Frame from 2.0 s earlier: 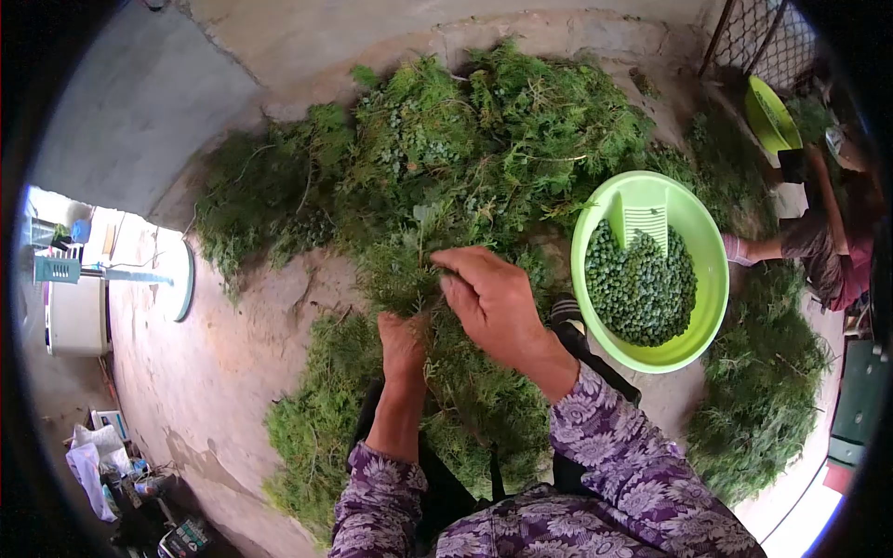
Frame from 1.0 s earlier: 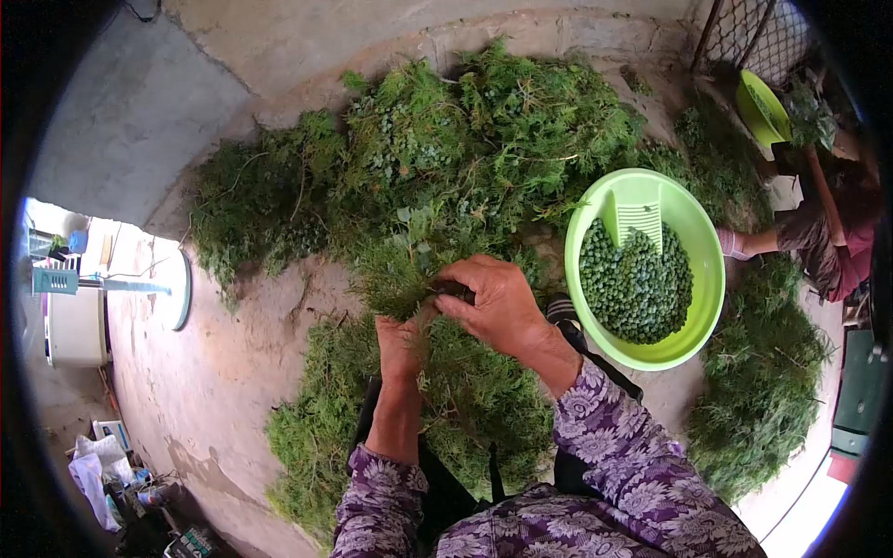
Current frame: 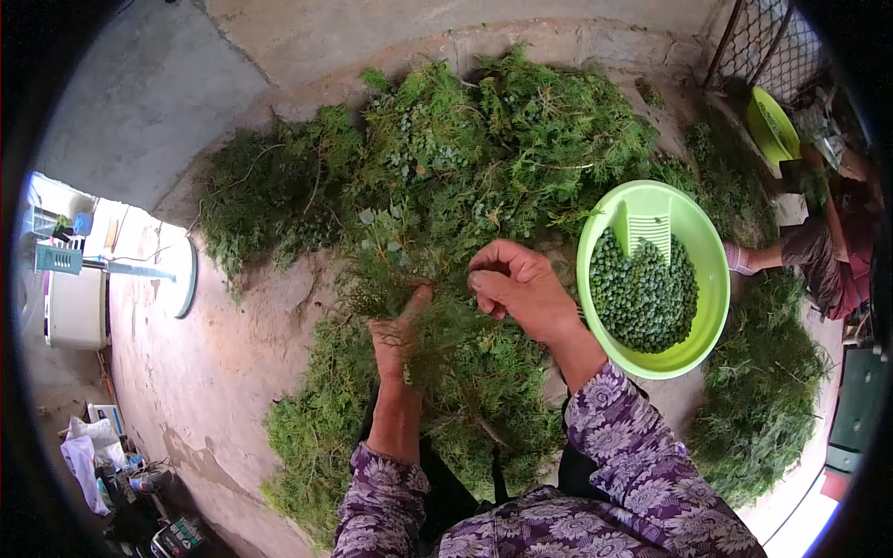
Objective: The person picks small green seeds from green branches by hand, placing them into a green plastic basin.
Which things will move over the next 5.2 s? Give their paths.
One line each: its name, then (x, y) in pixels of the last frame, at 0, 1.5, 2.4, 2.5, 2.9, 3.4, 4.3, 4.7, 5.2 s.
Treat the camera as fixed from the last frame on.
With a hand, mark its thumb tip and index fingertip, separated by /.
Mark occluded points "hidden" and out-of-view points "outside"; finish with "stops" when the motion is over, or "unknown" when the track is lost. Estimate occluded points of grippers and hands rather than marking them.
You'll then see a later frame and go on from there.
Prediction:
green cypress branch: (410, 296) (427, 298) (433, 302) (431, 306) (434, 310) (439, 315) (447, 309) (447, 320) (440, 316)
handful of small green seeds: hidden hidden hidden hidden hidden hidden (477, 275) (520, 243) hidden
left hand: (417, 292)/(413, 289) (439, 308)/(434, 297) (428, 312)/(426, 305) (415, 317)/(421, 309) (400, 319)/(420, 313) (448, 319)/(448, 304) (434, 314)/(441, 309) (409, 335)/(444, 324) (405, 331)/(436, 321)
right hand: (478, 278)/(474, 273) (493, 266)/(488, 257) (594, 221)/(594, 206) (639, 222)/(645, 203) (594, 216)/(600, 203) (453, 295)/(455, 269) (482, 277)/(490, 264) (531, 235)/(523, 228) (486, 272)/(477, 259)

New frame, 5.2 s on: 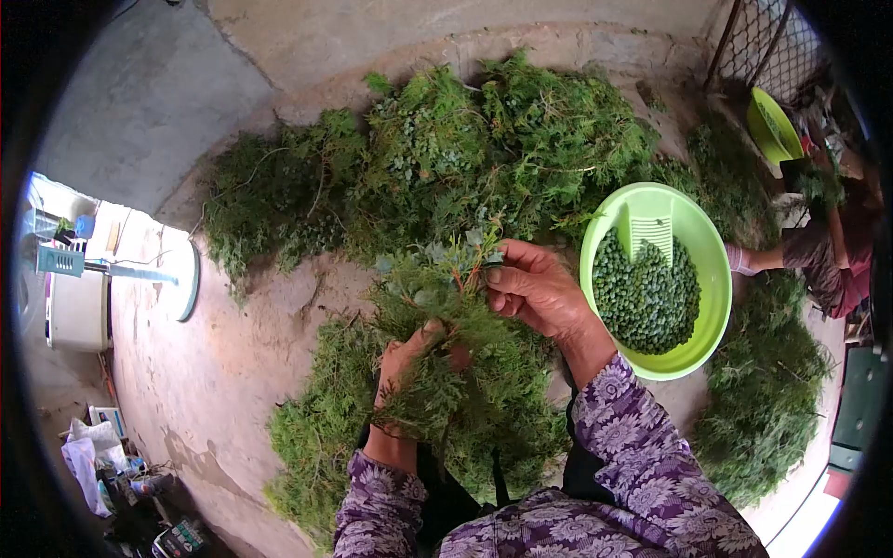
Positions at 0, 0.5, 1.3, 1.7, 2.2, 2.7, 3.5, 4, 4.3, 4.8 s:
green cypress branch: (446, 318) (454, 338) (440, 333) (442, 337) (440, 334) (455, 323) (439, 292) (458, 292) (451, 303) (445, 301)
left hand: (411, 333)/(442, 324) (408, 357)/(427, 350) (398, 348)/(419, 337) (404, 345)/(427, 335) (388, 355)/(408, 342) (415, 330)/(441, 316) (453, 304)/(447, 289) (474, 333)/(452, 283) (456, 321)/(454, 302) (452, 306)/(452, 295)
right hand: (492, 274)/(483, 261) (545, 236)/(540, 222) (483, 295)/(466, 286) (522, 243)/(513, 234) (479, 332)/(472, 305) (554, 231)/(554, 223) (498, 282)/(499, 258) (467, 303)/(499, 276) (477, 296)/(490, 272) (470, 318)/(466, 292)

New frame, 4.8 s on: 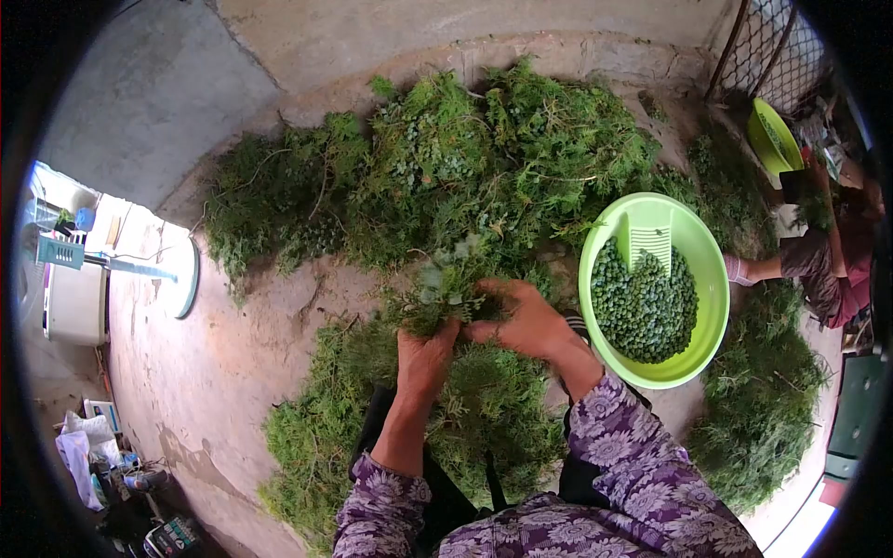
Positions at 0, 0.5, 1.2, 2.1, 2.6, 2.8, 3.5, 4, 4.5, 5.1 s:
green cypress branch: (446, 307) (450, 309) (452, 313) (459, 307) (467, 305) (475, 304) (462, 305) (463, 313) (452, 318) (444, 305)
left hand: (454, 312)/(453, 300) (457, 314)/(457, 303) (449, 301)/(449, 309) (461, 298)/(462, 316) (471, 301)/(460, 332) (477, 304)/(467, 324) (454, 296)/(453, 325) (455, 306)/(451, 308) (430, 308)/(433, 310) (435, 295)/(437, 298)
right hand: (471, 324)/(467, 298) (502, 278)/(498, 255) (508, 276)/(507, 261) (545, 245)/(547, 243) (533, 243)/(525, 249) (510, 258)/(507, 270) (504, 289)/(504, 281) (544, 248)/(544, 243) (513, 274)/(504, 270) (491, 299)/(475, 279)

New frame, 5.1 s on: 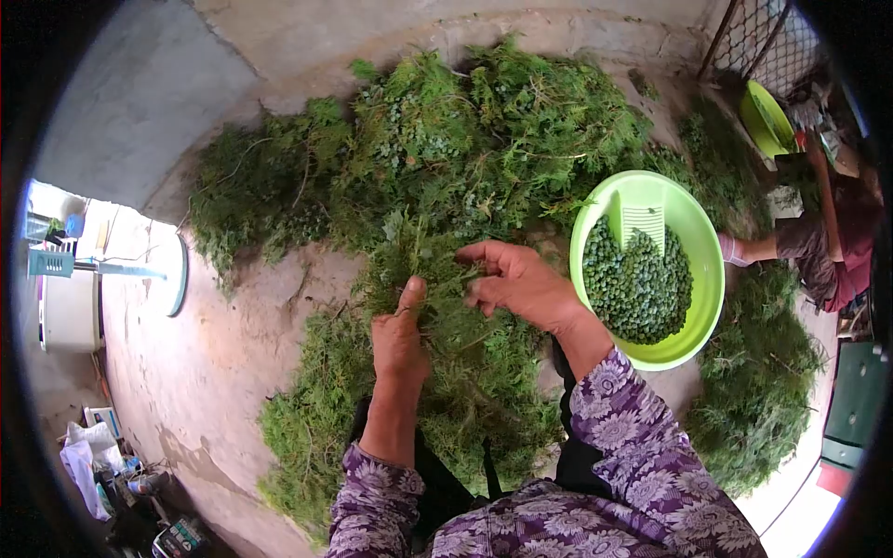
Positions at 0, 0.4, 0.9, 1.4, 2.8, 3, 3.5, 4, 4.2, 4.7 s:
green cypress branch: (427, 290) (420, 281) (423, 285) (419, 297) (428, 304) (429, 307) (422, 301) (426, 303) (430, 299) (415, 304)
handful of small green seeds: hidden hidden hidden hidden (475, 270) (480, 273) (491, 281) hidden hidden hidden
left hand: (417, 280)/(420, 283) (458, 298)/(440, 276) (444, 297)/(433, 277) (425, 293)/(416, 283) (434, 303)/(431, 296) (436, 310)/(435, 301) (450, 315)/(445, 295) (417, 296)/(423, 300) (435, 302)/(426, 296) (441, 313)/(438, 309)
right hand: (476, 282)/(459, 262) (470, 309)/(453, 280) (470, 316)/(453, 252) (464, 315)/(451, 253) (485, 257)/(475, 251) (476, 262)/(470, 258) (460, 295)/(454, 278) (467, 298)/(468, 280) (482, 270)/(489, 253) (497, 246)/(487, 243)

